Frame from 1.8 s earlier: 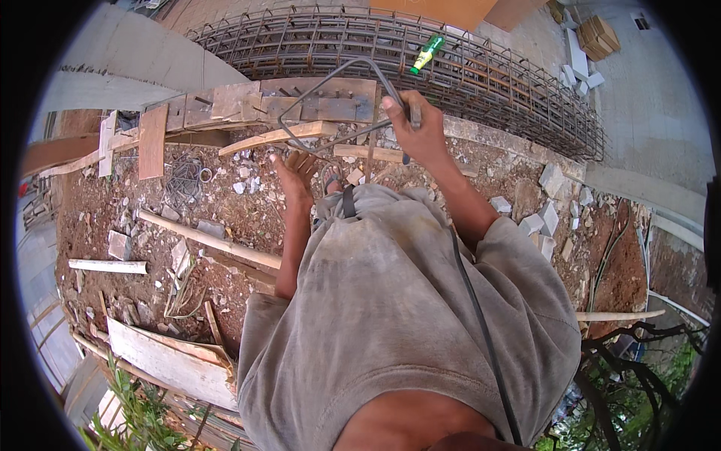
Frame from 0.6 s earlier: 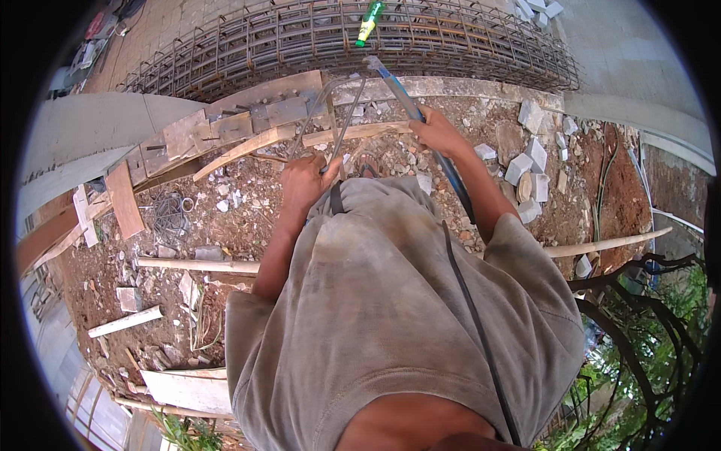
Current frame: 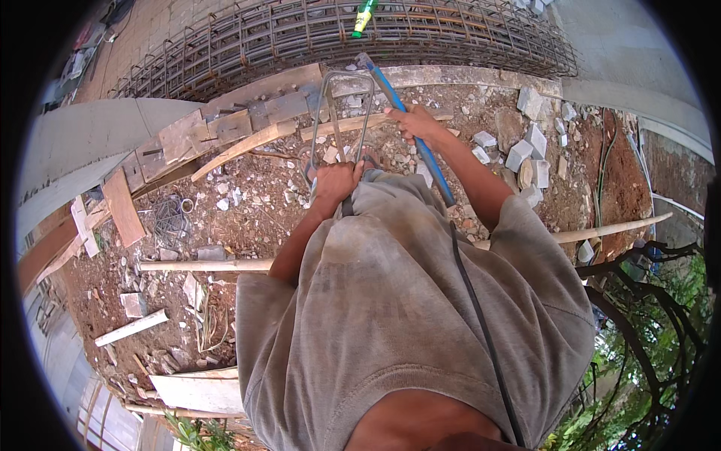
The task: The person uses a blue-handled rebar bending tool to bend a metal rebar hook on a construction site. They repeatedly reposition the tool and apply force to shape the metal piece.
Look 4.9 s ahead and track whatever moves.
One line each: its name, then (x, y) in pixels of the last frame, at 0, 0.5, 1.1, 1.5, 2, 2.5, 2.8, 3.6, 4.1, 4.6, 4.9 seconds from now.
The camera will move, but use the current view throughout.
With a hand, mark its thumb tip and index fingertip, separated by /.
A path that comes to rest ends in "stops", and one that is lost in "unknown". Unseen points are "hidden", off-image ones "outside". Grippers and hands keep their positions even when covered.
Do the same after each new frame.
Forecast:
blue-handled rebar bending tool: (409, 122) (368, 101) (385, 100) (419, 126) (437, 123) (447, 88) (461, 98) (432, 131) (419, 147) (415, 130) (404, 138)
rectangular bent rebar stirrup: (342, 126) (347, 138) (349, 121) (341, 124) (329, 121) (318, 125) (308, 107) (305, 98) (310, 104) (312, 109) (311, 109)
left hand: (361, 165)/(348, 174) (338, 149)/(321, 144) (376, 145)/(320, 118) (367, 140)/(309, 122) (347, 144)/(299, 114) (331, 150)/(294, 108) (307, 136)/(294, 77) (283, 55)/(276, 63) (305, 67)/(288, 75) (308, 73)/(288, 83) (308, 74)/(286, 87)
right hand: (385, 108)/(388, 111) (347, 89)/(353, 95) (363, 86)/(371, 92) (392, 111)/(397, 112) (402, 109)/(403, 107) (401, 86)/(407, 93) (423, 87)/(427, 95) (393, 107)/(391, 114) (390, 118)/(390, 128) (383, 114)/(387, 124) (378, 127)/(390, 129)

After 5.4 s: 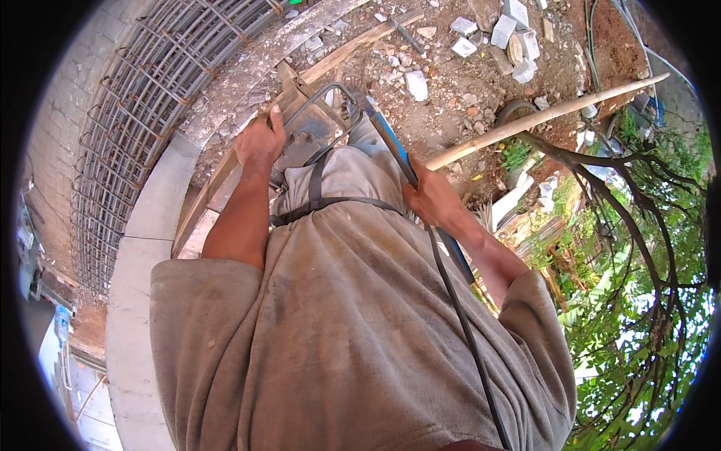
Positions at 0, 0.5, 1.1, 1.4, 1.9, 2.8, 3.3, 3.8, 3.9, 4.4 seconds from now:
blue-handled rebar bending tool: (415, 180) (407, 176) (429, 196) (426, 179) (413, 184) (407, 190) (395, 168) (449, 196) (442, 190) (438, 189)
rectangular bent rebar stirrup: (312, 130) (307, 129) (306, 128) (310, 128) (310, 129) (313, 122) (312, 115) (334, 125) stops
left hand: (277, 109)/(263, 118) (269, 108)/(257, 118) (274, 103)/(261, 114) (276, 101)/(267, 115) (271, 106)/(262, 120) (331, 79)/(311, 68) (331, 65)/(314, 67) (359, 87)/(331, 83) (357, 81)/(329, 81) (361, 75)/(335, 84)
right hand: (414, 188)/(414, 159) (407, 185)/(410, 153) (412, 204)/(418, 196) (413, 214)/(433, 202) (419, 215)/(427, 200) (414, 222)/(419, 208) (405, 208)/(408, 192) (456, 225)/(454, 210) (455, 220)/(452, 203) (456, 230)/(457, 208)

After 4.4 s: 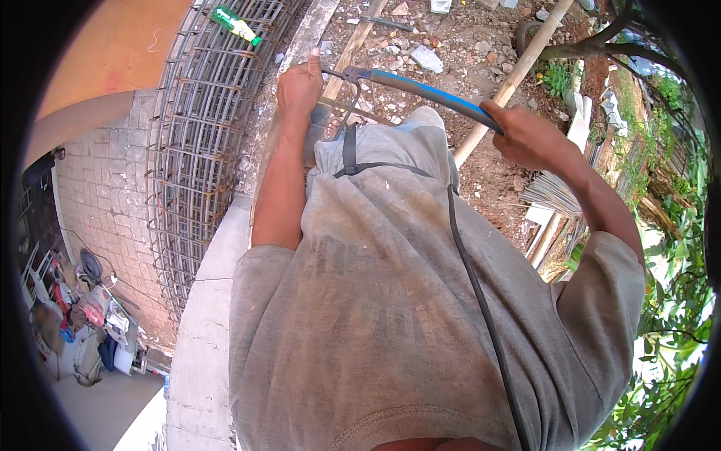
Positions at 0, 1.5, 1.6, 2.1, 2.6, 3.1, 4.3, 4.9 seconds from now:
blue-handled rebar bending tool: (451, 101) (427, 113) (426, 113) (416, 116) (416, 127) (414, 128) (400, 65) (335, 45)
rectangular bent rebar stirrup: (331, 107) (313, 119) (315, 119) (315, 123) (316, 130) (311, 134) (322, 122) (311, 126)
left hand: (317, 51)/(311, 74) (258, 104)/(265, 127) (262, 103)/(267, 125) (269, 107)/(275, 128) (260, 115)/(270, 136) (253, 116)/(264, 137) (266, 99)/(272, 115) (281, 158)/(308, 151)
right hand: (499, 137)/(486, 113) (433, 143)/(436, 133) (436, 142)/(437, 131) (443, 149)/(439, 134) (447, 163)/(440, 135) (452, 166)/(441, 140) (402, 108)/(408, 103) (329, 76)/(338, 70)

